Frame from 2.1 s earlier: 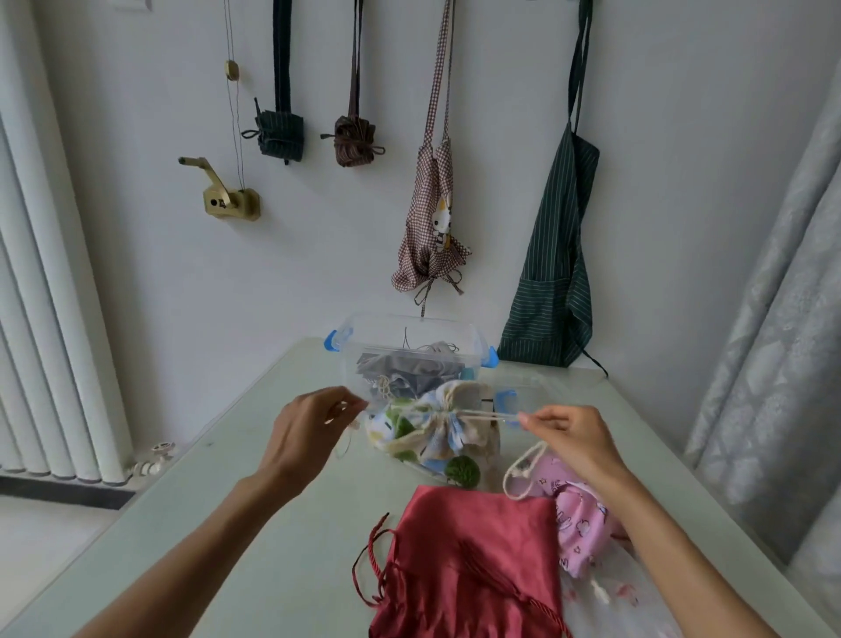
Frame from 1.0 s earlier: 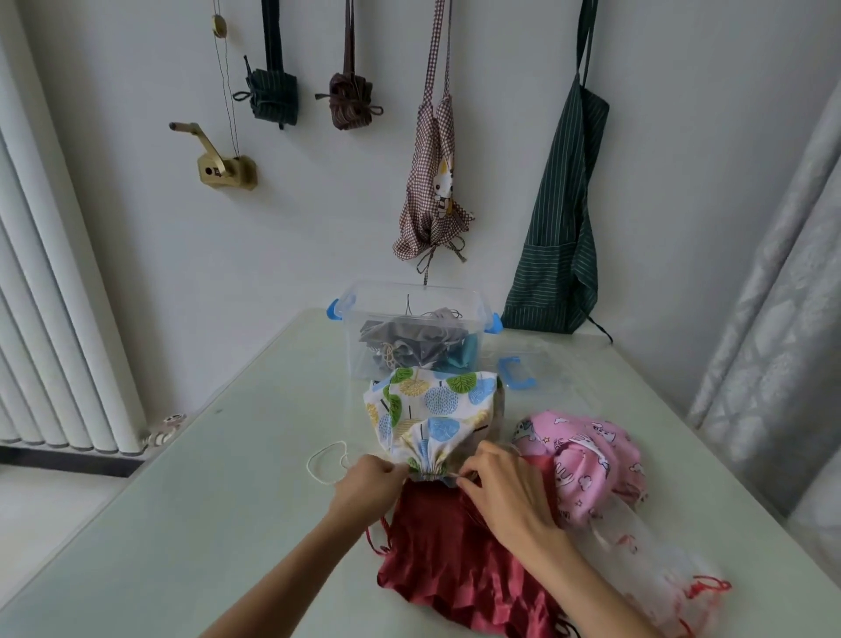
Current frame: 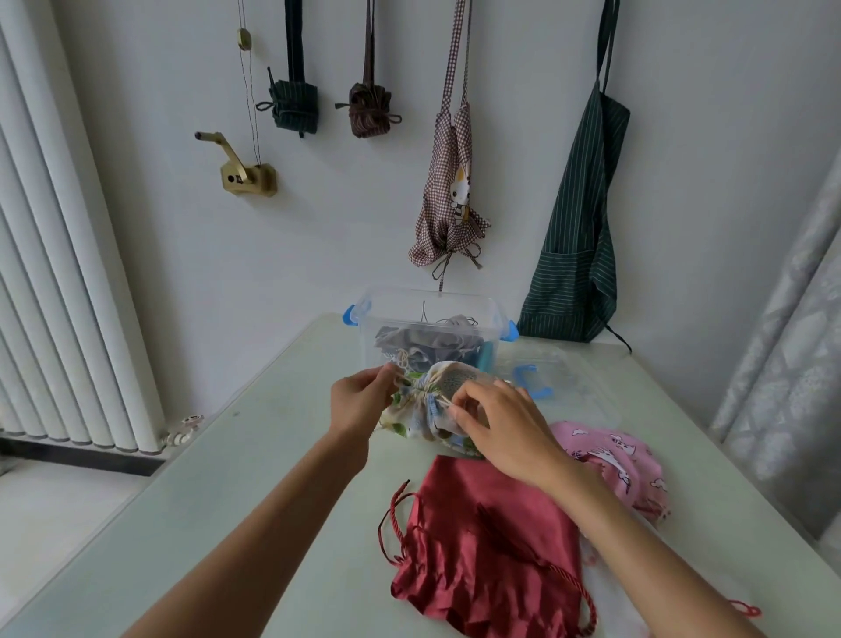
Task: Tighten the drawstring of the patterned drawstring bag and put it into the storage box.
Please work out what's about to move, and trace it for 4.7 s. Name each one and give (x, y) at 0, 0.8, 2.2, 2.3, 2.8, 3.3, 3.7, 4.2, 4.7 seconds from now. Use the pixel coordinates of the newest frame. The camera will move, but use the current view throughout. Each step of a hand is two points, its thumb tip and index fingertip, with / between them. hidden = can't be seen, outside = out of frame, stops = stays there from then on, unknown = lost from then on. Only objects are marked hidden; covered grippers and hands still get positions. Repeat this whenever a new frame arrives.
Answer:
tree-patterned drawstring bag: (428, 408) (441, 386) (438, 432) (437, 430) (439, 425) (442, 424) (443, 428) (449, 423) (446, 414)
left hand: (395, 365)/(403, 375) (417, 306)/(442, 309) (452, 371)/(439, 405) (453, 367)/(449, 403) (451, 360)/(462, 394) (452, 364)/(441, 410) (449, 360)/(447, 389) (457, 387)/(463, 393) (454, 384)/(450, 376)
right hand: (447, 404)/(451, 413) (450, 369)/(454, 393) (464, 396)/(441, 380) (455, 402)/(438, 383) (449, 390)/(444, 366) (475, 376)/(472, 374) (449, 397)/(453, 404) (470, 370)/(474, 394) (454, 382)/(443, 377)

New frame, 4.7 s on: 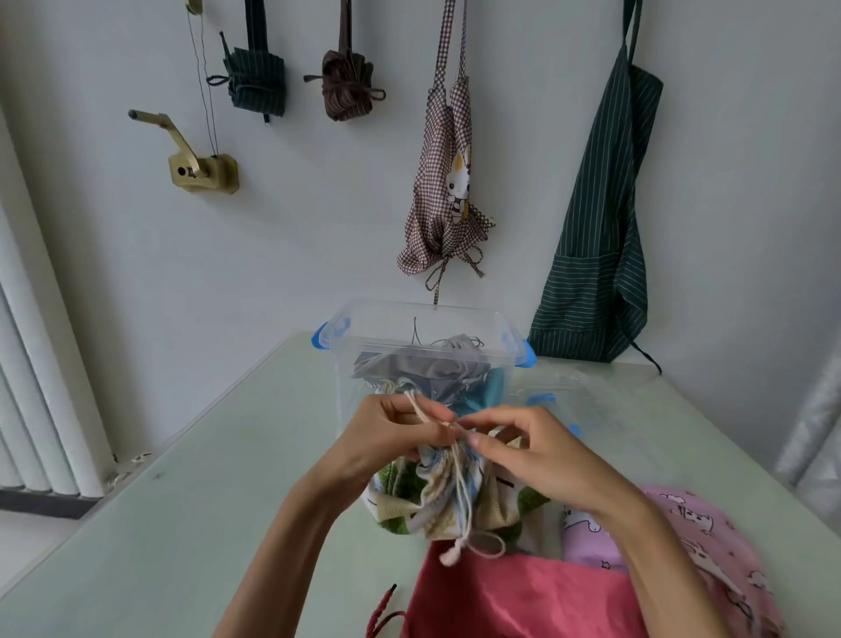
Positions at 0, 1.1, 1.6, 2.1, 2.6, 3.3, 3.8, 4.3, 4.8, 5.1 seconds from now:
tree-patterned drawstring bag: (449, 491) (454, 499) (456, 485) (454, 482) (452, 501) (457, 489) (446, 507) (453, 493) (457, 508) (459, 510)
left hand: (460, 441)/(454, 429) (468, 433)/(468, 425) (456, 420)/(458, 417) (437, 410)/(442, 406) (456, 431)/(463, 426) (428, 378)/(434, 420) (442, 405)/(444, 446) (432, 392)/(455, 398) (465, 435)/(471, 452) (489, 462)/(496, 486)
right hand: (460, 438)/(444, 433) (471, 441)/(488, 449) (519, 400)/(506, 400) (594, 448)/(599, 417) (470, 454)/(455, 450) (499, 428)/(497, 440) (447, 457)/(461, 461) (457, 433)/(463, 444) (518, 418)/(540, 469) (455, 348)/(455, 393)

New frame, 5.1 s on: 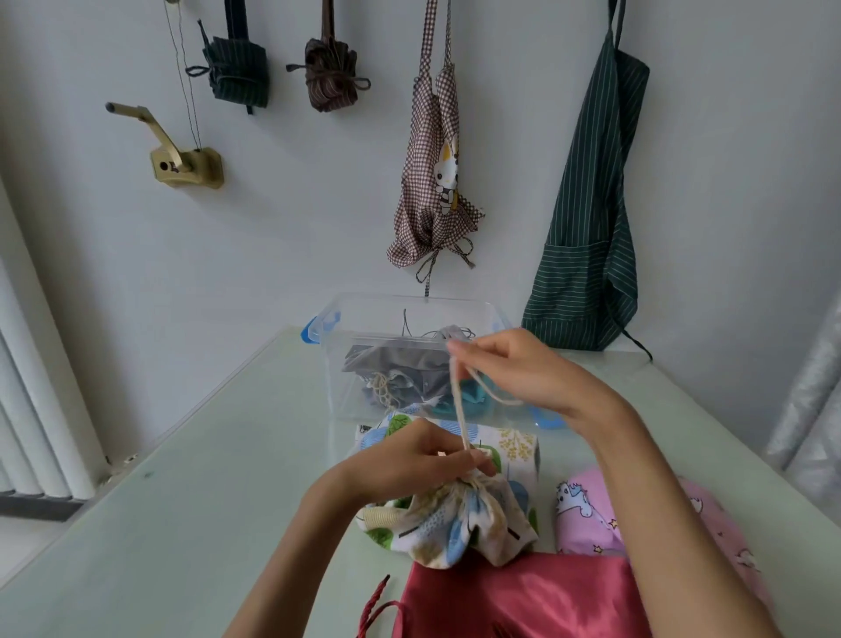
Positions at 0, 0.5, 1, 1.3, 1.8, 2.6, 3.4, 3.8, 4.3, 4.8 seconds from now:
tree-patterned drawstring bag: (451, 500) (444, 500) (454, 482) (454, 481) (447, 496) (452, 483) (471, 466) (449, 492) (443, 488) (455, 304)
left hand: (481, 451)/(488, 476) (461, 420)/(454, 456) (457, 416)/(465, 418) (451, 428)/(454, 418) (446, 440)/(449, 432) (453, 411)/(442, 413) (480, 394)/(475, 408) (440, 431)/(407, 424) (419, 474)/(408, 406) (421, 277)/(417, 263)
right hand: (444, 338)/(444, 383) (464, 446)/(456, 441) (483, 405)/(492, 443) (484, 403)/(475, 415) (439, 440)/(441, 439) (457, 407)/(450, 410) (511, 366)/(534, 402) (471, 503)/(464, 454) (489, 489)/(481, 424) (516, 281)/(512, 248)

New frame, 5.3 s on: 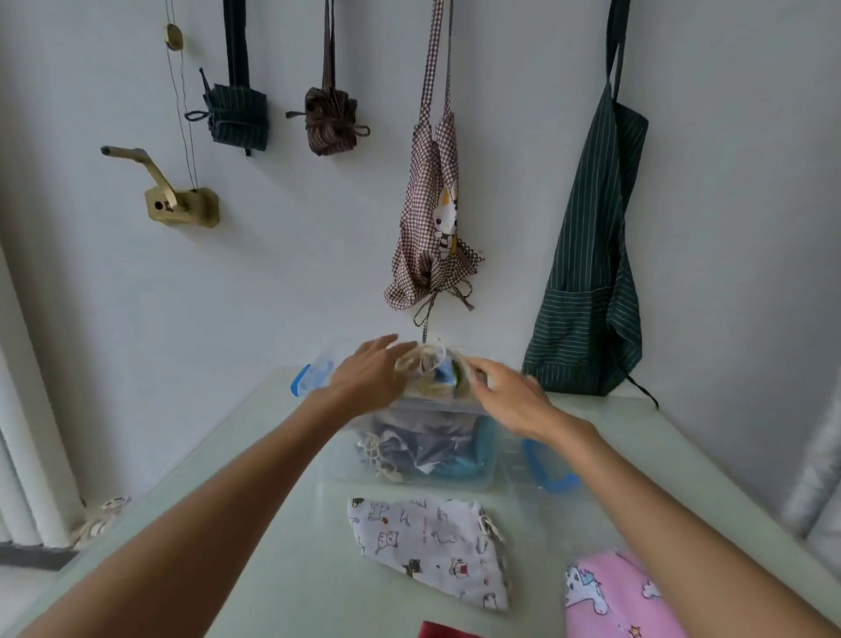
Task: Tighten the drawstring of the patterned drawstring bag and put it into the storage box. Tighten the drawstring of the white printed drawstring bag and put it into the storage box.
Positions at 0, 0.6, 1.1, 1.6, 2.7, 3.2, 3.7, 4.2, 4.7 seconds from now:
small white printed drawstring bag: (431, 547) (431, 547) (444, 550) (438, 556) (451, 534) (448, 534) (443, 557) (442, 533) (442, 548)
left hand: (408, 373)/(413, 347) (406, 374)/(416, 365) (422, 556)/(425, 517) (462, 499)/(453, 505) (398, 498)/(401, 527) (331, 495)/(334, 524) (399, 596)/(393, 563) (407, 505)/(407, 521) (410, 484)/(406, 492)
right hand: (470, 373)/(460, 359) (476, 400)/(463, 381) (490, 538)/(506, 522) (454, 538)/(468, 520) (477, 500)/(516, 553) (557, 508)/(566, 532) (462, 611)/(485, 588) (469, 518)/(474, 541) (454, 525)/(468, 546)

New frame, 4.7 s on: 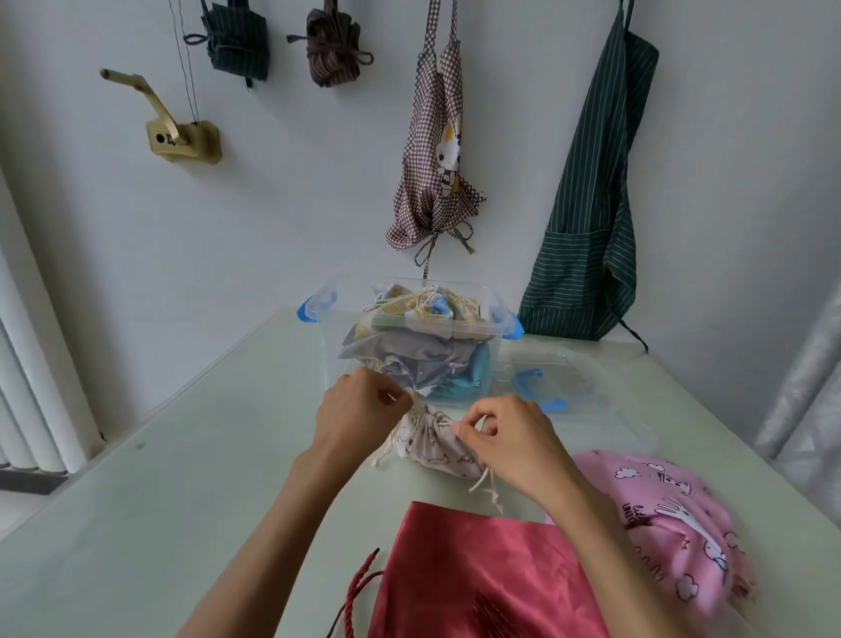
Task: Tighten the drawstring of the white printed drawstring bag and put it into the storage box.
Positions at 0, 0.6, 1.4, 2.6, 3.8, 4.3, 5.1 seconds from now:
small white printed drawstring bag: (436, 442) (440, 426) (458, 483) (460, 443) (455, 459) (455, 464) (452, 440)
left hand: (409, 389)/(405, 399) (421, 359)/(434, 371) (479, 440)/(459, 481) (460, 400)/(465, 389) (470, 387)/(463, 384) (466, 400)/(460, 402) (423, 342)/(451, 350)
right hand: (448, 420)/(460, 438) (447, 416)/(451, 432) (473, 399)/(449, 383) (468, 394)/(453, 385) (474, 385)/(464, 387) (504, 375)/(551, 418) (508, 375)/(520, 393)

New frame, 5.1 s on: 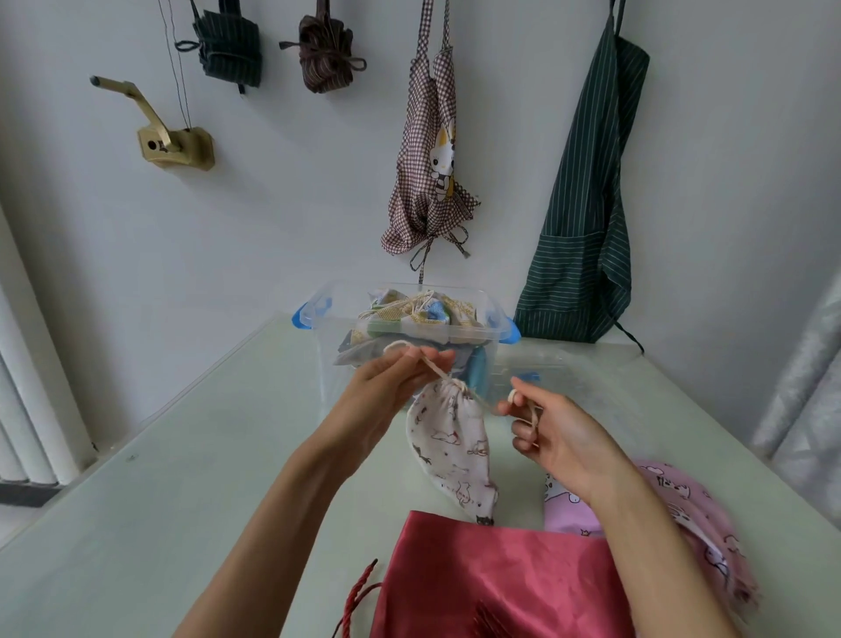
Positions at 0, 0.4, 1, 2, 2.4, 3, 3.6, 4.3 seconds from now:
small white printed drawstring bag: (451, 447) (423, 483) (445, 491) (446, 445) (449, 455) (465, 468) (466, 451) (434, 482)
left hand: (419, 349)/(448, 356) (438, 395)/(454, 401) (463, 416)/(465, 453) (447, 406)/(457, 405) (453, 428)/(450, 420) (460, 397)/(451, 394) (439, 378)/(440, 385) (441, 464)/(432, 419)
right hand: (506, 380)/(518, 399) (469, 390)/(485, 421) (461, 446)/(455, 374) (469, 459)/(477, 471) (457, 419)/(444, 406) (473, 400)/(460, 404) (480, 387)/(479, 397) (460, 497)/(449, 442)

